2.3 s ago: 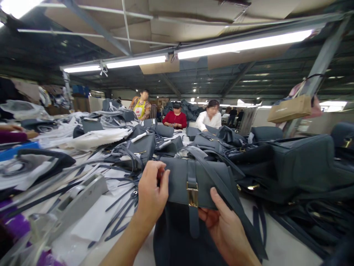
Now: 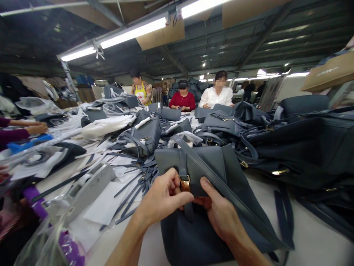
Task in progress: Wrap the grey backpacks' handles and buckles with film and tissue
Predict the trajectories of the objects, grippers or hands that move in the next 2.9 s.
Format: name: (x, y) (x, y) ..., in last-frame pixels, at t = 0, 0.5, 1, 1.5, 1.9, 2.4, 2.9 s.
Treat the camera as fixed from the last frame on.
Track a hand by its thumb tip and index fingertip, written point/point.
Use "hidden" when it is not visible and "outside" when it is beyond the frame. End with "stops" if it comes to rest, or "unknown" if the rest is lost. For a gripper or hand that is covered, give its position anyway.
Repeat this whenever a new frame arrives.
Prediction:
grey backpack with gold buckle: (206, 205) (206, 206) (204, 204) (205, 203) (205, 203) (205, 200) (244, 239)
left hand: (192, 196)/(178, 189) (190, 195)/(178, 188) (191, 190)/(179, 189) (187, 181)/(181, 187) (180, 184)/(180, 189) unknown
right hand: (201, 177)/(189, 177) (201, 179)/(189, 176) (201, 178)/(190, 177) (201, 179)/(193, 180) (198, 181)/(195, 183) (210, 168)/(204, 163) (273, 129)/(248, 131)

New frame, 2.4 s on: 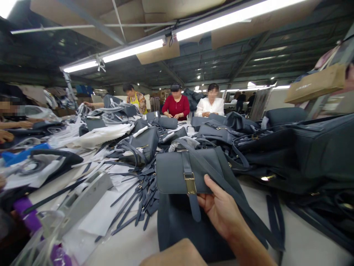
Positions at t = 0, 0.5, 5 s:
grey backpack with gold buckle: (199, 204) (226, 231) (212, 246)
right hand: (203, 174)/(197, 169) (245, 140)/(226, 142) (249, 264)/(247, 261)

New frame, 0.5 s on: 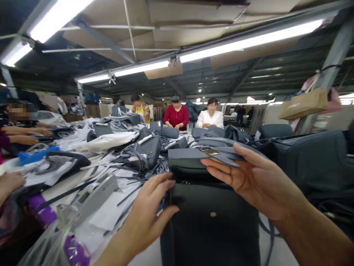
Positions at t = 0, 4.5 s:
grey backpack with gold buckle: (211, 208) (204, 226)
right hand: (227, 148)/(212, 148) (229, 236)/(229, 238)

